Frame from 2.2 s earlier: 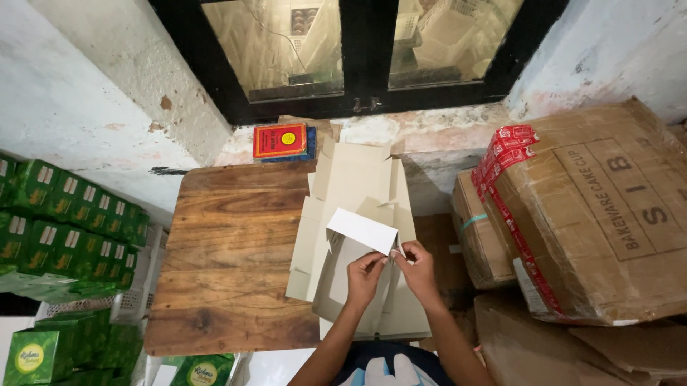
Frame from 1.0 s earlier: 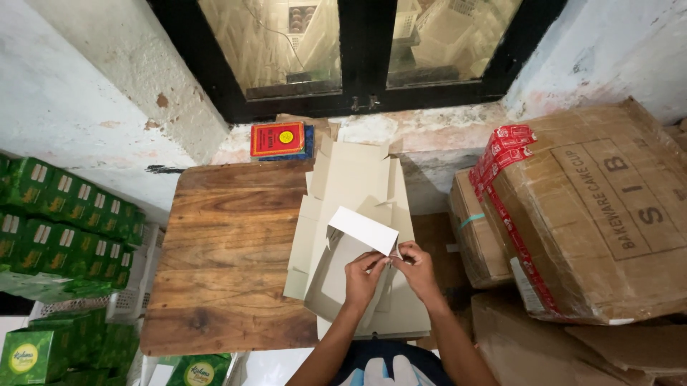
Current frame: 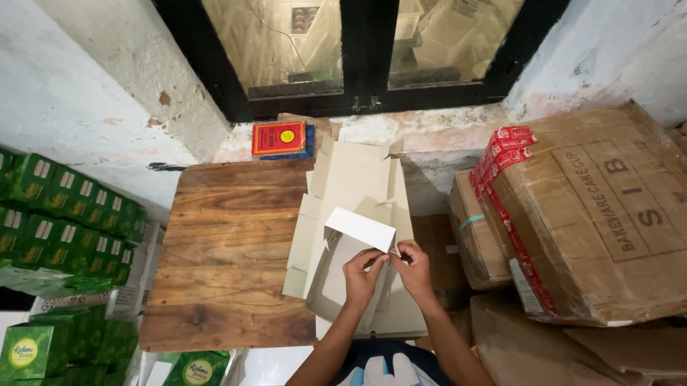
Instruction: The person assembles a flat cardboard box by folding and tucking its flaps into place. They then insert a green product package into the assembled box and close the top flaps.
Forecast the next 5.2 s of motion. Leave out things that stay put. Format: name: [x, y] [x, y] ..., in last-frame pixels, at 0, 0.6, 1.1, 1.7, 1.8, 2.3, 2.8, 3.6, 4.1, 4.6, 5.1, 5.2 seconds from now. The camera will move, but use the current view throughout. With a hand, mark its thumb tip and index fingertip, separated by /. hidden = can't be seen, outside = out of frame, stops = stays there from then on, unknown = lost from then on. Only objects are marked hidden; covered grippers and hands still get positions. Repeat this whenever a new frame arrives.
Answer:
white and green folding cardboard box: [350, 261] [351, 261] [350, 256] [347, 256] [347, 257] [347, 259] [346, 257] [354, 262] [352, 265] [355, 266] [375, 265] [379, 264]
left hand: [386, 257]/[386, 255] [385, 257]/[386, 257] [386, 257]/[386, 258] [384, 261]/[382, 262] [385, 261]/[383, 263] [387, 264]/[382, 262] [390, 261]/[384, 261] [384, 253]/[385, 249] [383, 254]/[383, 243] [388, 256]/[387, 244] [390, 267]/[396, 259] [381, 275]/[388, 276]
right hand: [387, 255]/[393, 258] [388, 252]/[391, 251] [389, 254]/[392, 253] [386, 257]/[391, 258] [386, 257]/[391, 259] [387, 260]/[391, 261] [391, 256]/[392, 251] [394, 253]/[398, 247] [391, 257]/[395, 245] [392, 258]/[395, 251] [406, 242]/[411, 240] [405, 243]/[412, 248]

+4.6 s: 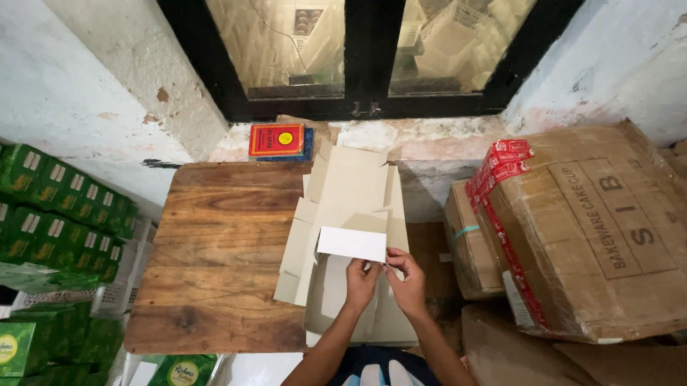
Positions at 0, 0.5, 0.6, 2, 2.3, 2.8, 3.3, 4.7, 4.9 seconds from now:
white and green folding cardboard box: [346, 274] [366, 274] [370, 274] [370, 279] [373, 280] [375, 279] [382, 273] stops
left hand: [379, 265]/[379, 254] [381, 277]/[387, 270] [371, 285]/[378, 286] [331, 263]/[336, 256] [329, 261]/[335, 257] [336, 262]/[341, 257] [347, 266]/[346, 264] [353, 274]/[351, 269] [353, 280]/[350, 263]
right hand: [383, 268]/[387, 261] [398, 252]/[403, 251] [397, 254]/[404, 260] [341, 267]/[342, 265] [344, 270]/[342, 270] [348, 269]/[347, 269] [352, 270]/[353, 271] stops

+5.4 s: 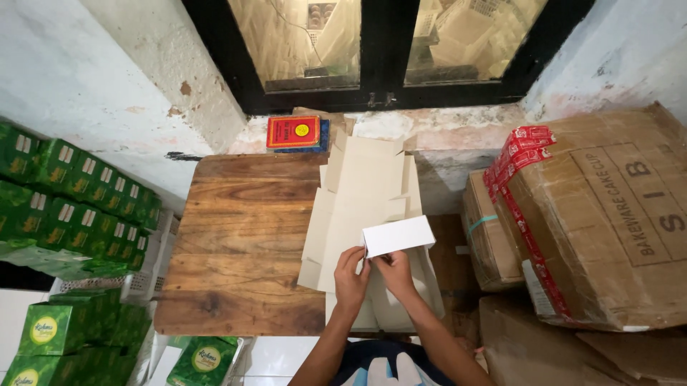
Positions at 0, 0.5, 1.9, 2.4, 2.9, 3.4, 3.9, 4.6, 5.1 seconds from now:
white and green folding cardboard box: [400, 266] [400, 266] [387, 260] [385, 279] [385, 286] [384, 292] [382, 295] [375, 278] [388, 281]
left hand: [367, 261]/[367, 252] [366, 258]/[365, 253] [352, 265]/[350, 233] [347, 272]/[357, 247] [346, 293]/[358, 264] [349, 299]/[353, 268] [357, 314]/[350, 277] [352, 293]/[343, 278] [366, 295]/[350, 261]
right hand: [370, 257]/[370, 253] [370, 254]/[371, 244] [423, 269]/[418, 247] [415, 282]/[412, 247] [417, 284]/[413, 267] [407, 312]/[407, 270] [402, 313]/[416, 274] [392, 322]/[409, 273] [419, 309]/[422, 271]

